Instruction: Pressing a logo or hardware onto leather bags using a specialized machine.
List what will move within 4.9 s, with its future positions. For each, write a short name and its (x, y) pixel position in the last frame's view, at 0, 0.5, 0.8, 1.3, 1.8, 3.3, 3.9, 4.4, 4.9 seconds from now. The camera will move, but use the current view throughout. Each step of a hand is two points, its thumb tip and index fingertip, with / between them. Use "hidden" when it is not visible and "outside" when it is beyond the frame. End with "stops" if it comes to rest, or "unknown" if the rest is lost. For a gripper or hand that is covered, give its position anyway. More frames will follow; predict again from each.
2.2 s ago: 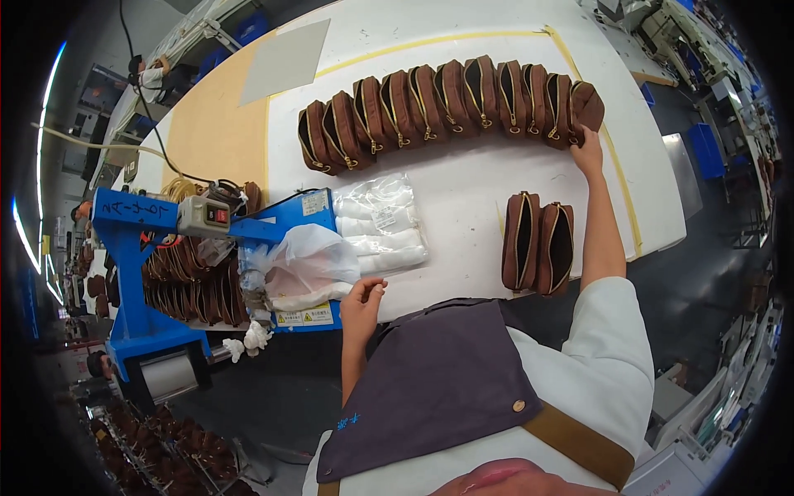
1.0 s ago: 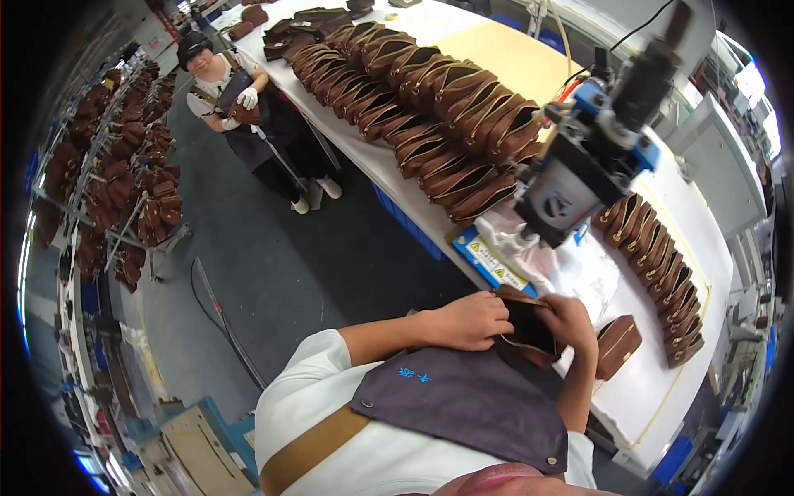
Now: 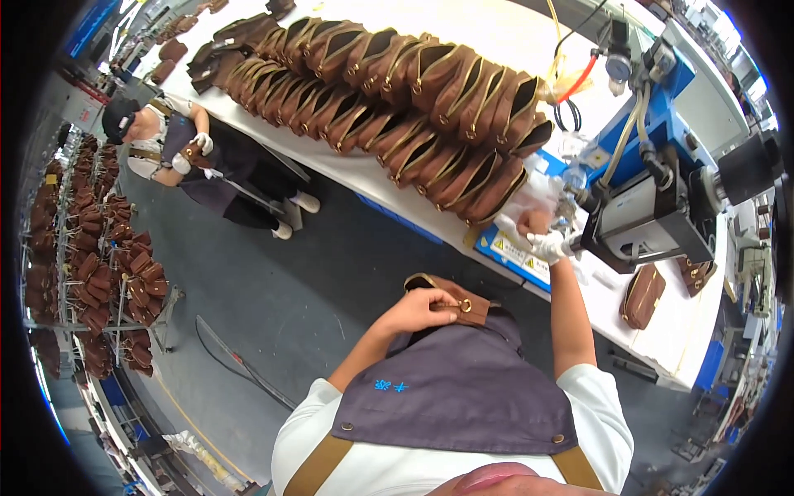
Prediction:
brown leather zip pouch: (449, 301) (390, 259) (419, 282) (442, 286) (428, 284) (425, 275) (431, 272) (423, 286) (436, 286)
left hand: (451, 318)/(454, 308) (352, 259)/(359, 247) (393, 284)/(404, 272) (459, 314)/(455, 289) (441, 290)/(442, 284) (445, 296)/(432, 286) (445, 291)/(425, 285) (433, 281)/(416, 281) (439, 274)/(436, 270)
right hand: (519, 227)/(522, 226) (613, 237)/(610, 223) (707, 175)/(704, 164) (687, 60)/(686, 55) (695, 73)/(689, 58) (688, 63)/(680, 51) (691, 71)/(683, 46) (682, 76)/(677, 55) (651, 227)/(650, 218)

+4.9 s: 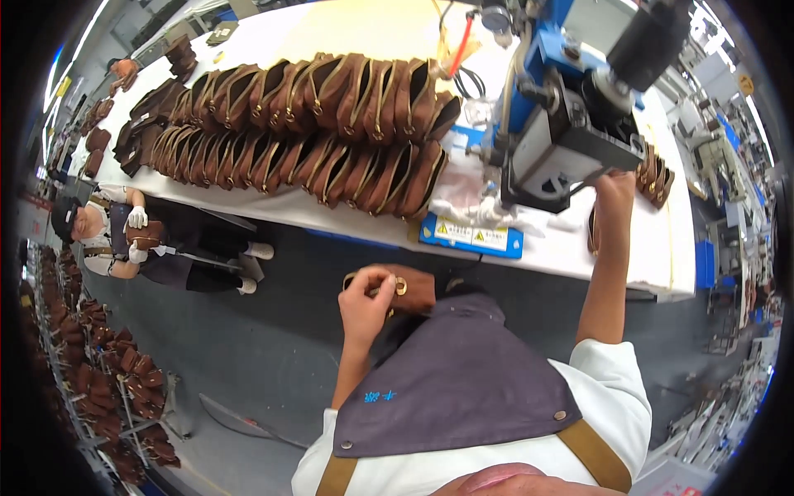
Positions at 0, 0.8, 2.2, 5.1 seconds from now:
brown leather zip pouch: (397, 290) (409, 252) (493, 249) (672, 207)
left hand: (392, 278)/(388, 275) (451, 267)/(447, 248) (492, 213)/(483, 212) (579, 253)/(579, 243)
right hand: (586, 160)/(582, 152) (466, 263)/(463, 254) (494, 240)/(505, 227) (583, 174)/(580, 167)

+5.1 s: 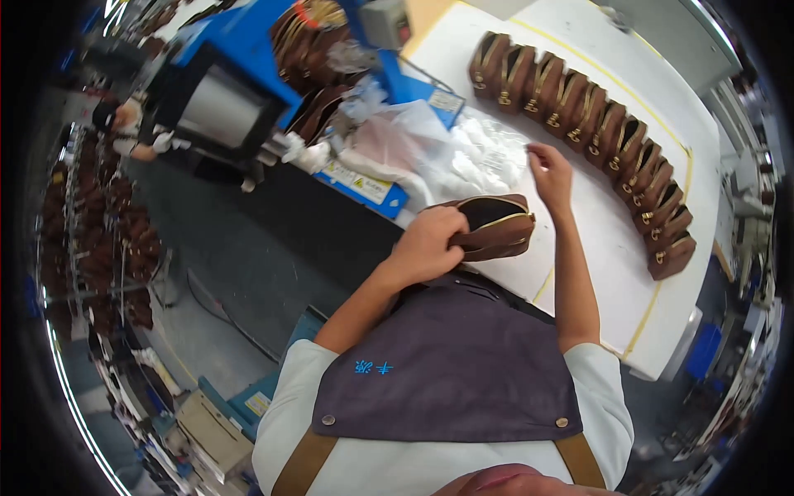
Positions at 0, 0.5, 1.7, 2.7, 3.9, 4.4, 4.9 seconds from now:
brown leather zip pouch: (486, 227) (295, 234) (265, 177) (289, 177) (298, 169) (304, 164) (307, 164)
left hand: (459, 242)/(461, 231) (310, 248)/(306, 243) (279, 199)/(276, 194) (299, 197)/(295, 192) (306, 186)/(304, 181) (312, 179)/(310, 171) (312, 177)/(312, 169)
right hand: (533, 157)/(532, 147) (431, 152)/(430, 141) (440, 153)/(455, 142) (393, 143)/(394, 130) (391, 58)/(400, 43) outside outside

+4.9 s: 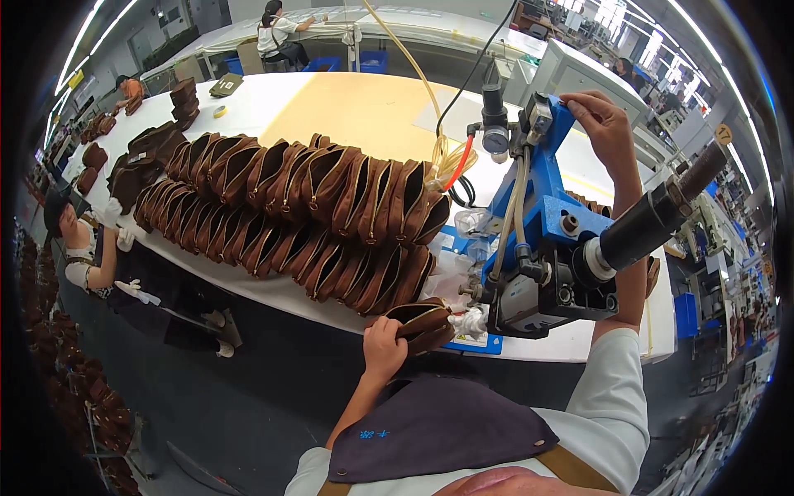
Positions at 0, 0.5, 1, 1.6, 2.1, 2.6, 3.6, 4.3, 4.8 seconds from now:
brown leather zip pouch: (418, 326) (417, 326) (421, 329) (416, 340) (404, 344) (398, 346) (475, 348) (470, 339) (481, 373)
left hand: (398, 337)/(399, 329) (399, 339)/(399, 329) (413, 342)/(416, 337) (443, 357)/(428, 346) (453, 343)/(447, 334) (444, 354)/(445, 343) (467, 313)/(464, 315) (464, 301)/(469, 299) (465, 389)/(469, 373)
right hand: (571, 105)/(563, 98) (570, 110)/(560, 100) (600, 195)/(598, 187) (464, 326)/(465, 313) (457, 330)/(456, 321) (446, 348)/(448, 332) (476, 336)/(477, 321) (476, 331)/(467, 304) (487, 354)/(477, 364)

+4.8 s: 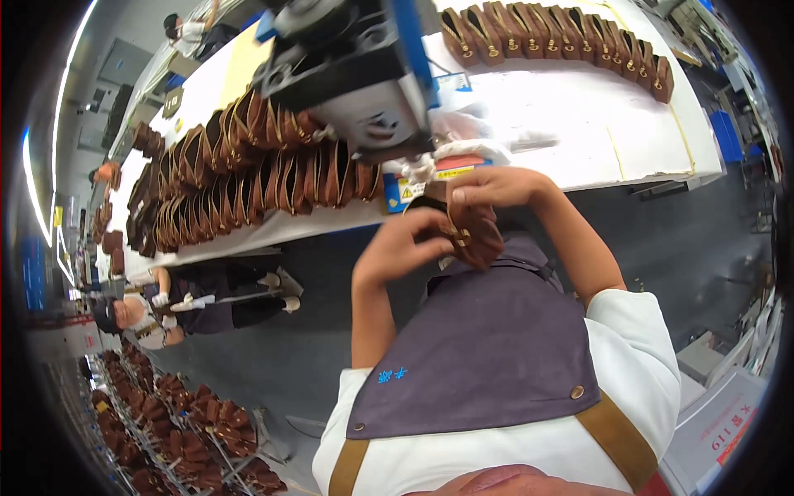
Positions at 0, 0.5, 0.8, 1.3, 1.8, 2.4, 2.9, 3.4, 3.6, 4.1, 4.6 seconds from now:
brown leather zip pouch: (663, 79) (663, 79) (663, 79) (663, 79) (624, 49) (625, 43) (618, 47) (614, 45) (624, 47) hidden hidden
brown leather zip pouch: (463, 223) (593, 156) (675, 123) (664, 91) (636, 50) (632, 58) (630, 53) (628, 45) (639, 46) (680, 59) (633, 161)
row of brown leather zip pouches: (555, 35) (555, 35) (555, 35) (581, 25) (574, 27) (562, 37) (565, 31) (576, 17) (591, 10) (672, 68) (562, 297)
left hand: (450, 247)/(450, 227) (620, 206)/(624, 200) (545, 73)/(549, 63) (449, 40)/(423, 35) (485, 36)/(477, 17) (505, 31)/(473, 17) (510, 38)/(478, 19) (520, 40)/(494, 17) (534, 39)/(504, 17) (599, 100)/(559, 58) (537, 321)/(486, 325)
right hand: (453, 198)/(457, 214) (589, 169)/(597, 172) (682, 107)/(679, 101) (650, 80)/(658, 78) (624, 52)/(616, 40) (586, 36)/(602, 38) (580, 46)/(597, 39) (596, 47)/(599, 39) (610, 46)/(609, 36) (654, 69)/(649, 48) (604, 164)/(589, 134)

